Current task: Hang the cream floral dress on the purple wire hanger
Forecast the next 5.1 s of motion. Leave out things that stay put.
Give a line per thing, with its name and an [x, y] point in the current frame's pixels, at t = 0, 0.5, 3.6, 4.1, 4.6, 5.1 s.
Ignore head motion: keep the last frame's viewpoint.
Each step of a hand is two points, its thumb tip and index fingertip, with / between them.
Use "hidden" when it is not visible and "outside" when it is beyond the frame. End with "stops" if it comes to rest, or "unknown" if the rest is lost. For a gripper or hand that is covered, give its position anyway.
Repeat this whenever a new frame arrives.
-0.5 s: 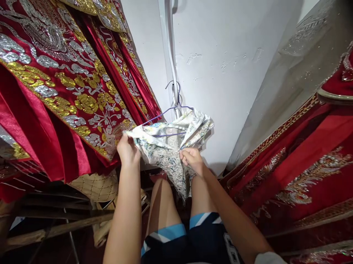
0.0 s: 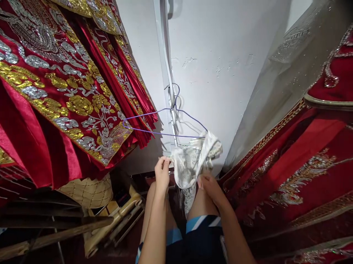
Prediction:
cream floral dress: [191, 163] [193, 187] [148, 198] [163, 170] [170, 157] [165, 151]
left hand: [169, 157]/[171, 161] [192, 170]/[191, 156] unknown
right hand: [196, 177]/[200, 188] [190, 168]/[187, 166] [195, 204]/[167, 197] [198, 199]/[179, 194] [187, 174]/[190, 187] [181, 177]/[182, 188]

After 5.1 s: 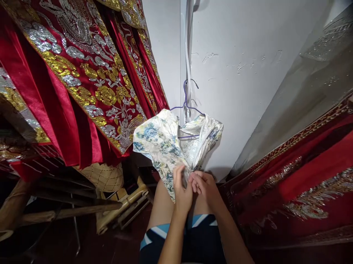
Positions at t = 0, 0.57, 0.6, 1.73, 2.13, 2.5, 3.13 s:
cream floral dress: [176, 147] [183, 148] [184, 148] [194, 158] [200, 185] [197, 175] [183, 160]
purple wire hanger: [185, 117] [185, 117] [185, 117] [185, 117] [185, 117] [185, 117] [197, 119]
left hand: [188, 175]/[183, 167] [189, 171]/[190, 174] [187, 167]/[189, 167] [168, 158]/[169, 161] [197, 163]/[200, 162] [191, 181]/[186, 183] [160, 151]/[155, 151]
right hand: [192, 173]/[191, 184] [193, 114]/[193, 121] [192, 116]/[192, 123] [202, 175]/[208, 190] [197, 183]/[190, 169] [203, 146]/[196, 139] [212, 139]/[216, 142]

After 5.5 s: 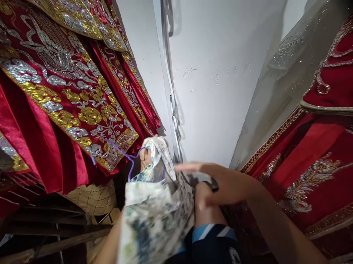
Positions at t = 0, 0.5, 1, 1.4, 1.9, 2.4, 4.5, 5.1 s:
cream floral dress: hidden [144, 214] [180, 161] [173, 159] [173, 159] [171, 157] [190, 196] [181, 174]
purple wire hanger: hidden hidden [193, 125] [176, 127] stops
right hand: [199, 210]/[178, 170] [191, 172]/[189, 146] [215, 150]/[218, 134] [199, 154]/[191, 137] [187, 186]/[193, 194] [188, 189]/[187, 197] [193, 181]/[188, 174] [192, 131]/[188, 128]

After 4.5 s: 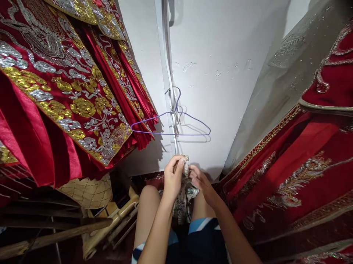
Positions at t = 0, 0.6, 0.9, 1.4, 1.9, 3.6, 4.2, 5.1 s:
cream floral dress: [186, 192] [177, 171] [170, 168] [176, 163] [175, 165] [179, 157] [193, 153] [162, 198]
purple wire hanger: [172, 123] [172, 123] [172, 123] [184, 124] [184, 125] [176, 122] [192, 113] hidden
left hand: [183, 159]/[186, 162] [157, 179]/[156, 180] [139, 156]/[137, 163] [144, 139]/[148, 132] [146, 137]/[146, 129] [142, 128]/[142, 131] [156, 112]/[155, 114] unknown
right hand: [190, 177]/[185, 170] [190, 128]/[186, 125] [191, 136]/[197, 141] [201, 138]/[208, 143] [200, 140]/[207, 146] [223, 131]/[209, 135] [236, 122]/[232, 125] [175, 169]/[173, 171]

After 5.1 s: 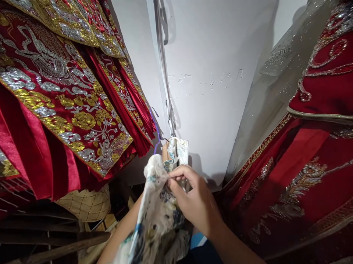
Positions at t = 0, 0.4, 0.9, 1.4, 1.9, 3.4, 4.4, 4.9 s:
cream floral dress: [157, 209] [141, 188] [164, 164] [165, 167] [165, 160] [170, 165] [182, 165] [183, 206]
right hand: [170, 179]/[169, 181] [181, 168]/[180, 170] [186, 190]/[183, 194] [178, 180]/[183, 195] [178, 186]/[178, 198] [176, 144]/[174, 151] [189, 176]/[190, 187] unknown

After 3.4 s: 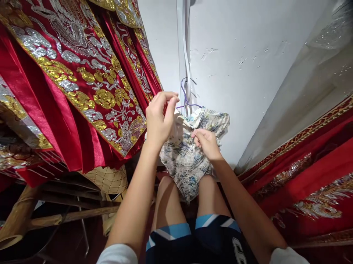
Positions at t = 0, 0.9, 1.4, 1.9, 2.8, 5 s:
cream floral dress: [188, 150] [198, 152] [202, 191] [189, 164] [187, 157] [186, 154]
purple wire hanger: [186, 111] [186, 111] [186, 111] [186, 111] [195, 117] [206, 114]
left hand: [178, 101]/[183, 102] [166, 154]/[168, 157] [202, 162]/[203, 164] unknown
right hand: [195, 129]/[193, 136] [206, 163]/[207, 174] unknown

